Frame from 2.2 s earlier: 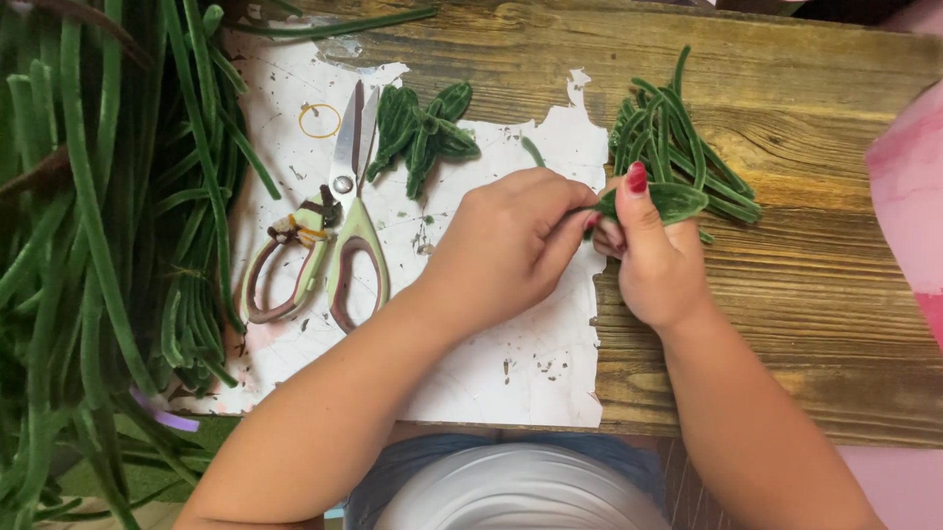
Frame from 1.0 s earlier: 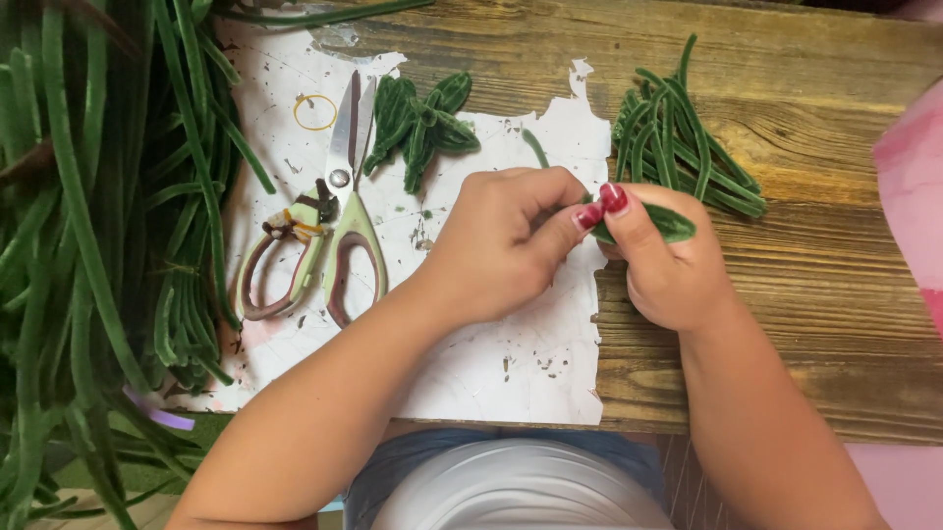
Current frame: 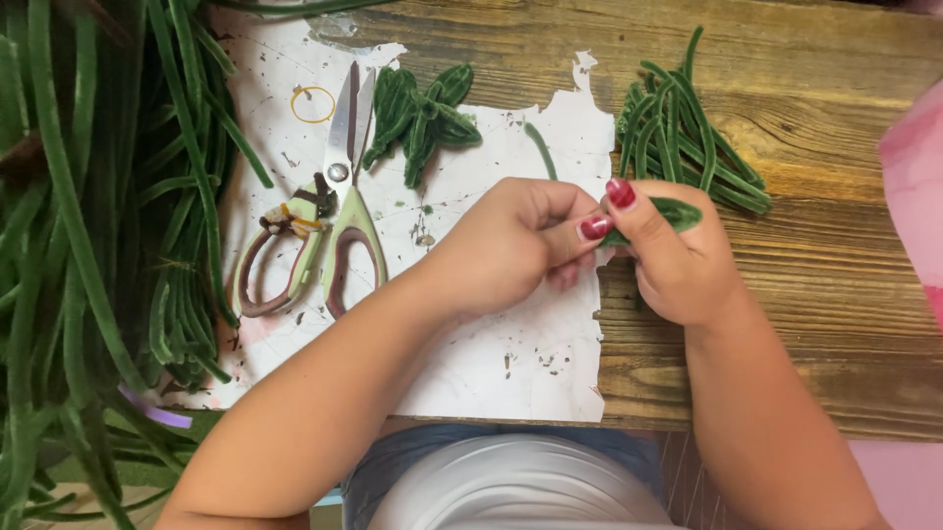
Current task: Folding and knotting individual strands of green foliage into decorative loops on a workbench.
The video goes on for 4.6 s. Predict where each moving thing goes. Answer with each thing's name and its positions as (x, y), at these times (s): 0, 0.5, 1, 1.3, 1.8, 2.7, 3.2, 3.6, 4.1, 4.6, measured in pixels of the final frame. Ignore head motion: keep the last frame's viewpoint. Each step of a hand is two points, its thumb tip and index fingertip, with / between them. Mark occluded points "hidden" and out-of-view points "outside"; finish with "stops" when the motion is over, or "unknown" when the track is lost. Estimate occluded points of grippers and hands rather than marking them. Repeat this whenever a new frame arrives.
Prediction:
green pipe-cleaner leaf: (654, 216) (655, 197) (666, 209) (656, 175) (583, 200) (393, 107) stops
green pipe cleaners for a leaf: (542, 152) (542, 152) (542, 152) (542, 152) (547, 173) (553, 194) (616, 186) (590, 186) (596, 186) (604, 195)
left hand: (601, 227)/(609, 249) (594, 213)/(591, 204) (599, 206)/(605, 232) (603, 191)/(624, 208) (607, 192)/(607, 182) (595, 228)/(541, 177) (581, 174)/(579, 180) (595, 185)/(599, 189) (585, 191)/(591, 191) (573, 199)/(583, 197)
right hand: (625, 191)/(615, 252) (619, 172)/(640, 208) (625, 184)/(606, 233) (649, 192)/(615, 178) (559, 241)/(562, 278) (626, 197)/(655, 198) (615, 192)/(622, 192) (598, 208)/(597, 196) (592, 194)/(609, 176) (611, 175)/(624, 178)

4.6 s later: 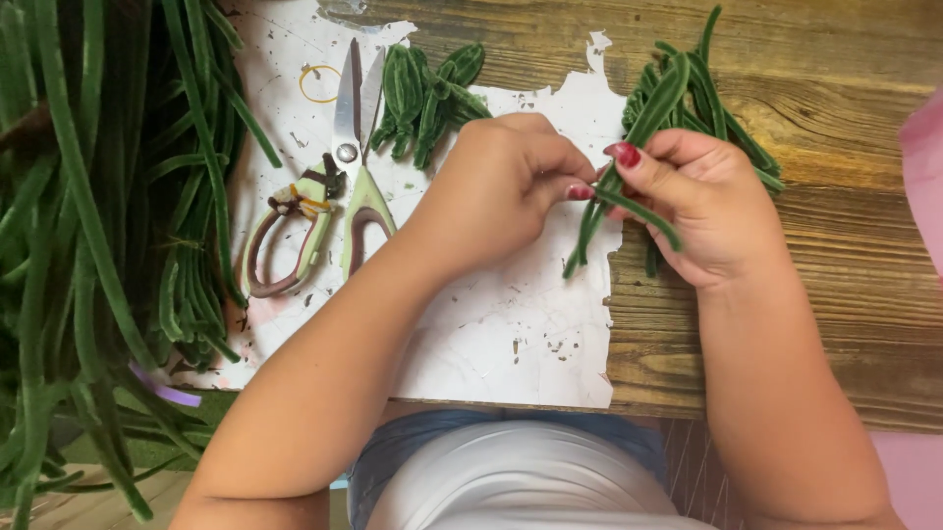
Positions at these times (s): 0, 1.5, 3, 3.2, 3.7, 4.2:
green pipe cleaners for a leaf: (616, 177) (686, 293) (599, 177) (612, 209) (598, 227) (612, 194)
left hand: (583, 182)/(593, 180) (621, 273)/(626, 276) (531, 120)/(540, 125) (606, 172)/(588, 181) (587, 192)/(625, 182) (578, 186)/(565, 189)
right hand: (622, 158)/(635, 162) (686, 326)/(654, 356) (604, 185)/(585, 202) (605, 199)/(616, 229) (623, 232)/(612, 249) (602, 196)/(592, 207)

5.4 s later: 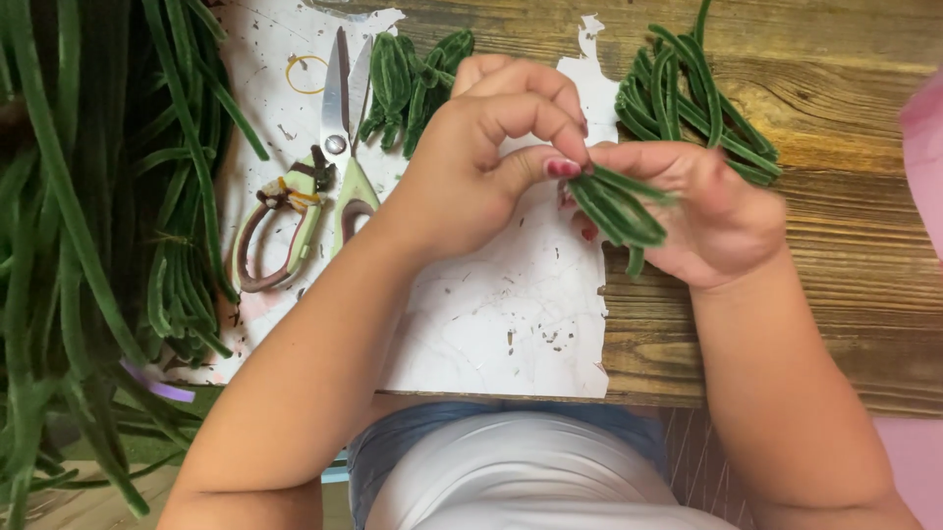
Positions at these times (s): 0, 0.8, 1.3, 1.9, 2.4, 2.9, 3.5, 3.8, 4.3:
green pipe cleaners for a leaf: (611, 203) (581, 207) (577, 210) (604, 189) (606, 173) (606, 167) (590, 203) (596, 192) (606, 178)
left hand: (581, 158)/(578, 164) (598, 205)/(566, 216) (589, 213)/(562, 231) (607, 205)/(614, 248) (609, 206)/(596, 247) (588, 204)/(570, 238) (582, 193)/(546, 224) (609, 204)/(617, 230) (604, 205)/(591, 250)
right hand: (703, 167)/(589, 160) (586, 166)/(589, 167) (589, 165)/(595, 172) (635, 134)/(642, 148) (633, 131)/(647, 144) (642, 138)/(636, 138) (606, 156)/(615, 166) (614, 153)/(620, 165) (633, 135)/(643, 153)

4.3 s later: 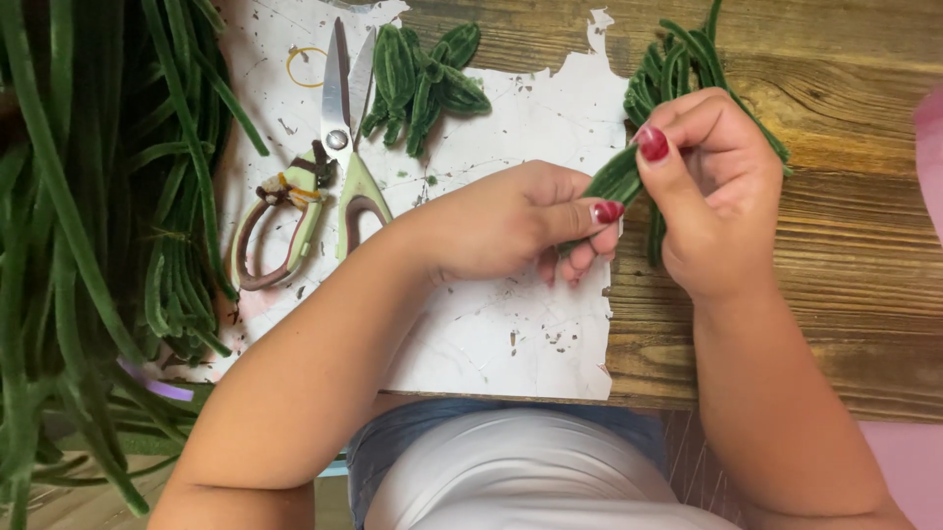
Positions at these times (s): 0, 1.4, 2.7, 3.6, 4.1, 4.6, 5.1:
green pipe cleaners for a leaf: (617, 180) (700, 161) (668, 216) (667, 177) (694, 191) (672, 159) (669, 198)
left hand: (616, 207)/(600, 253) (629, 198)/(645, 145) (626, 206)/(598, 213) (604, 163)/(598, 176) (625, 217)/(622, 223) (601, 161)/(628, 139) (602, 187)/(594, 220)
right hand: (647, 136)/(656, 154) (670, 138)/(662, 174) (655, 212)/(609, 217) (640, 147)/(664, 213) (678, 156)/(655, 224) (642, 142)/(656, 208) (642, 160)/(625, 231)

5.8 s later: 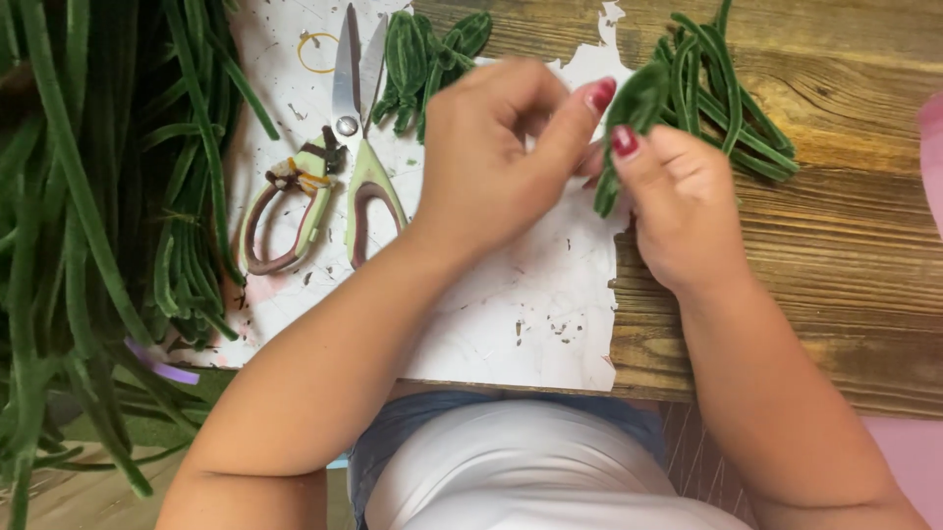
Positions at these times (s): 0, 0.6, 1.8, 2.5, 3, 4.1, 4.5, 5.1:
green pipe cleaners for a leaf: (634, 115) (576, 136) (418, 46) stops
small bunch of green pipe cleaners: hidden hidden (652, 124) (626, 119) (596, 190) (623, 138) (692, 145) (726, 178)
left hand: (598, 90)/(574, 151) (593, 76)/(577, 130) (637, 165)/(625, 106) (521, 45)/(518, 7) (568, 73)/(588, 1) (569, 172)/(657, 148) (607, 155)/(644, 78) (631, 150)/(612, 157)
right hand: (612, 142)/(579, 158) (562, 207)/(554, 200) (669, 150)/(672, 140) (666, 154)/(663, 138) (624, 201)/(610, 146) (620, 154)/(639, 94) (688, 167)/(673, 140) (742, 182)/(732, 176)

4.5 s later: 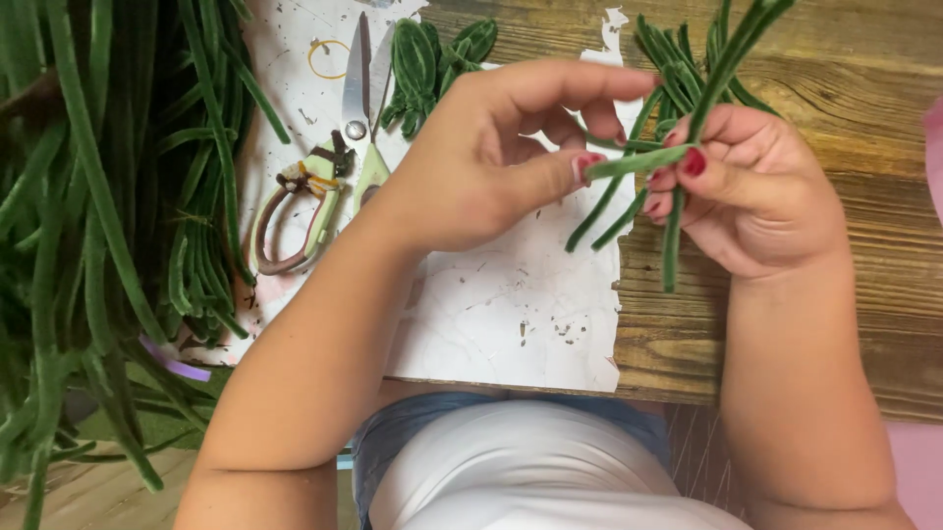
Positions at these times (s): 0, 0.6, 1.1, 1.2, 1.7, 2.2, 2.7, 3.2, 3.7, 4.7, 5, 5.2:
small bunch of green pipe cleaners: (688, 150) (722, 183) (677, 157) (674, 156) (618, 183) (615, 160) (607, 195) (632, 188) (650, 190) (609, 207) (626, 170) (610, 186)
left hand: (604, 160)/(640, 86) (630, 156)/(610, 162) (598, 152)/(597, 140) (590, 149)/(587, 139) (576, 112)/(573, 88) (598, 141)/(621, 144) (597, 186)/(580, 198) (608, 161)/(624, 156) (612, 175)/(588, 179) (617, 159)/(616, 167) (638, 204)/(618, 72) (612, 217)/(627, 102)
right hand: (686, 171)/(671, 146) (737, 186)/(727, 181) (676, 196)/(669, 128) (678, 201)/(688, 141) (603, 205)/(608, 135) (609, 179)/(622, 175) (602, 200)/(607, 190) (660, 210)/(657, 190) (625, 183)/(627, 187) (650, 195)/(615, 159) (629, 167)/(640, 140) (620, 154)/(621, 153)

